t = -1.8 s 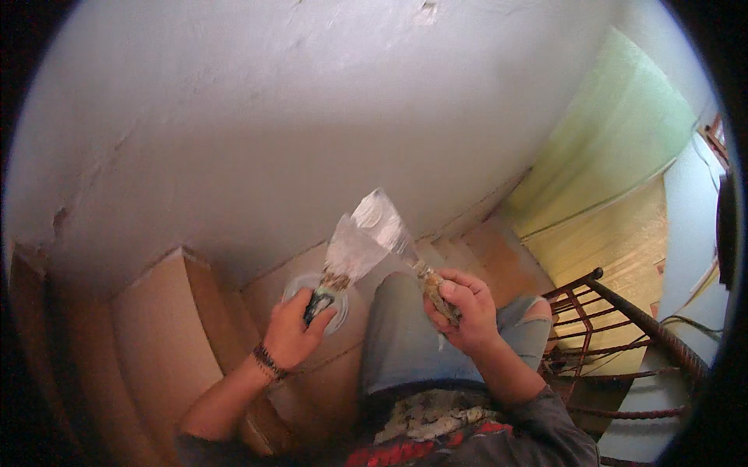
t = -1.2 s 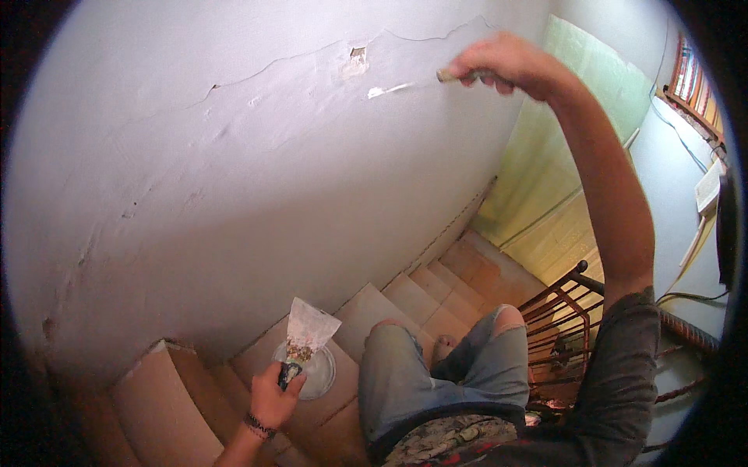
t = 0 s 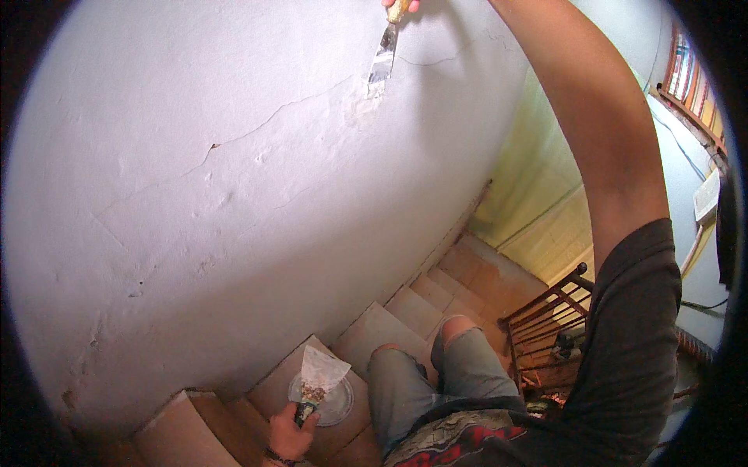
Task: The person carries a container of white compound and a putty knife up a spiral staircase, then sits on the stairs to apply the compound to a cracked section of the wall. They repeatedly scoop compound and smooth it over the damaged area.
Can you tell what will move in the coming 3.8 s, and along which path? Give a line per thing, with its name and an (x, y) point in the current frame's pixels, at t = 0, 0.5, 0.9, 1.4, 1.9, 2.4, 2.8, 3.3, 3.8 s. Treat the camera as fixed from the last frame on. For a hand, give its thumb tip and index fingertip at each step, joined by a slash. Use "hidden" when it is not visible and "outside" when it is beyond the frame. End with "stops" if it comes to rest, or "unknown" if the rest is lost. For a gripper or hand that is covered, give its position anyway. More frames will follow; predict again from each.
narrow putty knife with wooden handle: (392, 30) (415, 62) (393, 54) (401, 18) (397, 55) (419, 21) (428, 102) (384, 118) (382, 138)
right hand: (385, 7)/(394, 13) (421, 35)/(426, 44) (393, 30)/(401, 40) outside/(413, 3) (400, 34)/(405, 36) (461, 17)/(471, 29) (442, 136)/(444, 106) (384, 154)/(392, 125) (356, 184)/(378, 146)

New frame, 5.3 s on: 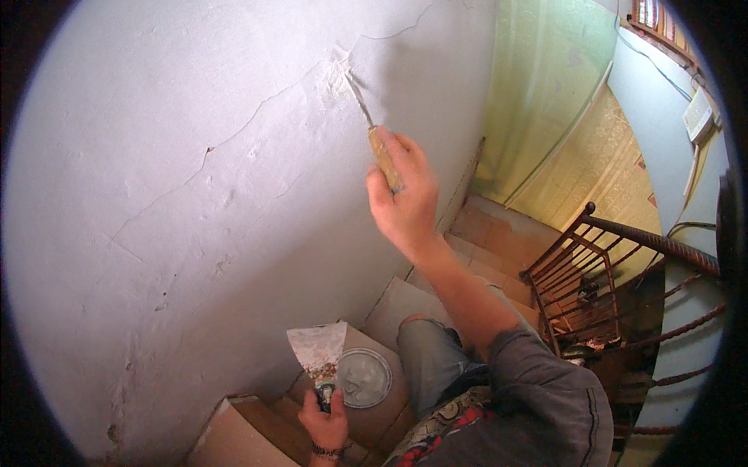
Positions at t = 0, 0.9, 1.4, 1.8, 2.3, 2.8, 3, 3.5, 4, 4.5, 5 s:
narrow putty knife with wooden handle: (369, 121) (358, 125) (360, 113) (403, 117) (425, 74) (363, 43) (355, 34) (348, 21) (353, 42) (371, 25) (359, 19)
right hand: (374, 170)/(383, 130) (366, 163)/(371, 131) (361, 154)/(371, 120) (431, 138)/(420, 122) (469, 58)/(443, 57) outside/(362, 10) outside/(349, 6) outside outside/(350, 7) outside outside

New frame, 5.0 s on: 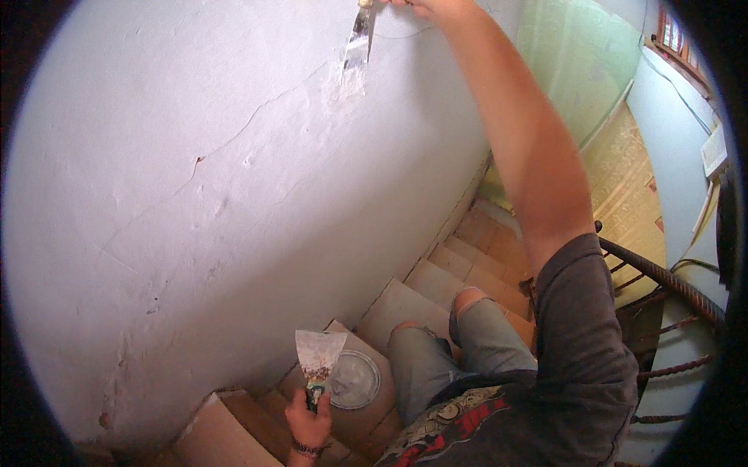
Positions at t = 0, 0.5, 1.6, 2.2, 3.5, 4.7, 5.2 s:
narrow putty knife with wooden handle: (363, 15) (360, 38) (367, 2) (377, 4) (408, 149) (371, 127) (394, 134)
left hand: (327, 394)/(313, 394) (327, 393)/(314, 391) (327, 393)/(313, 397) (326, 393)/(313, 391) (326, 395)/(312, 398) (318, 395)/(300, 385) (316, 397)/(299, 387)
right hand: outside outside outside outside (447, 171)/(428, 155) (369, 150)/(381, 129) (394, 161)/(405, 139)

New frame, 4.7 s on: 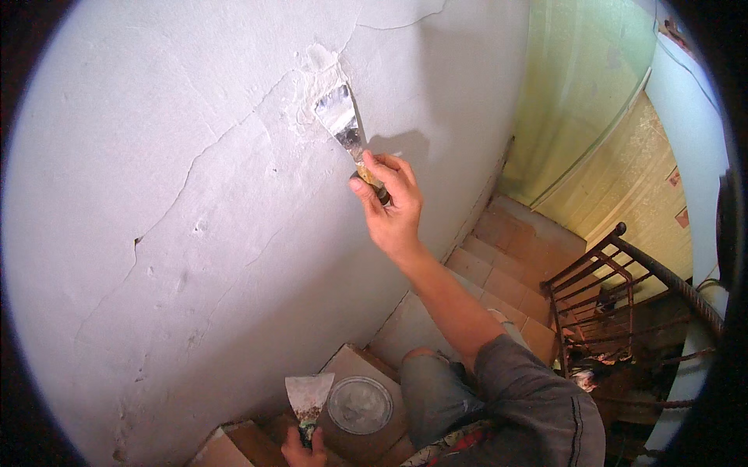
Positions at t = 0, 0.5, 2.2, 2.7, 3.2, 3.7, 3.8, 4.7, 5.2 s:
narrow putty knife with wooden handle: (355, 153) (383, 160) (389, 80) (415, 58) (439, 58) (363, 146) (353, 141) (326, 177) (318, 191)
left hand: (316, 426)/(299, 415) (315, 427)/(299, 415) (316, 430)/(301, 421) (314, 428)/(295, 412) (316, 425)/(301, 413) (328, 427)/(314, 422) (327, 427)/(314, 426) (326, 421)/(315, 423) (332, 422)/(322, 425)
right hand: (355, 180)/(366, 155) (384, 192)/(395, 165) (413, 87)/(406, 73) (428, 65)/(419, 51) (448, 81)/(443, 56) (348, 171)/(364, 147) (334, 162)/(355, 138) (301, 204)/(337, 166) (298, 223)/(322, 184)

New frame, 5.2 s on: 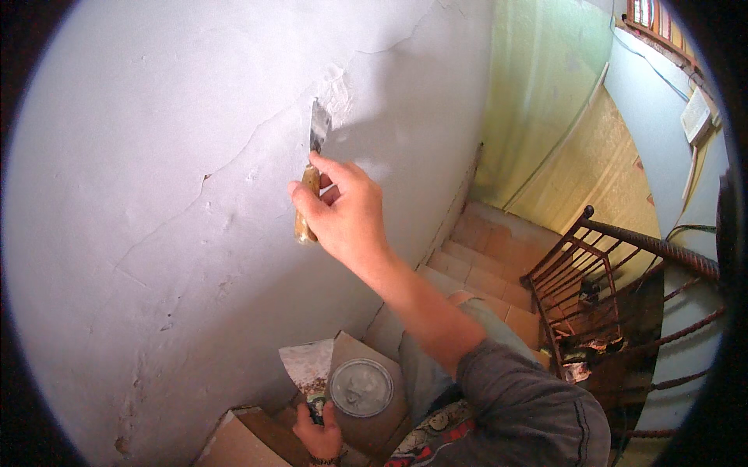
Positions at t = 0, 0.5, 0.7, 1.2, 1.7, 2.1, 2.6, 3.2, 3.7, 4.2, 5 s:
wide putty knife with dark green handle: (312, 382) (312, 381) (311, 382) (312, 380) (313, 381) (312, 382) (313, 382) (337, 387) (355, 397) (314, 400) (319, 387)
narrow putty knife with wooden handle: (313, 161) (353, 132) (328, 151) (321, 154) (326, 139) (338, 154) (353, 186) (366, 322) (397, 320) (394, 307) (333, 95)
left hand: (330, 403)/(319, 408) (329, 403)/(318, 407) (328, 403)/(318, 407) (330, 402)/(319, 406) (329, 403)/(316, 406) (327, 403)/(317, 408) (328, 403)/(317, 408) (337, 413)/(327, 412) (342, 424)/(337, 418) (327, 416)/(322, 410) (322, 409)/(315, 401)
right hand: (297, 186)/(315, 158) (341, 146)/(350, 134) (317, 168)/(331, 149) (306, 173)/(323, 152) (309, 158)/(328, 138) (325, 180)/(339, 153) (356, 216)/(353, 187) (403, 319)/(369, 320) (432, 313)/(398, 316) (423, 306)/(398, 300) (346, 106)/(347, 88)

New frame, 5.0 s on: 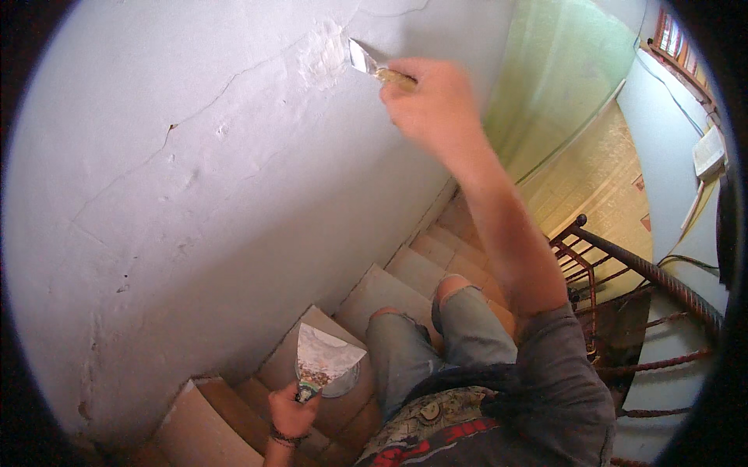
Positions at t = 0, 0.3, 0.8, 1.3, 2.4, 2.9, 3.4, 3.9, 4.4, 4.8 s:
narrow putty knife with wooden handle: (379, 72) (371, 80) (365, 92) (356, 98) (363, 97) (373, 89) (356, 97) (353, 104) (343, 122) (353, 108)
right hand: (393, 87)/(392, 68) (371, 106)/(379, 82) (360, 119)/(375, 97) (348, 132)/(363, 125) (361, 128)/(377, 100) (374, 118)/(386, 89) (356, 131)/(371, 96) (353, 137)/(367, 102) (345, 161)/(360, 118) (354, 145)/(365, 107)

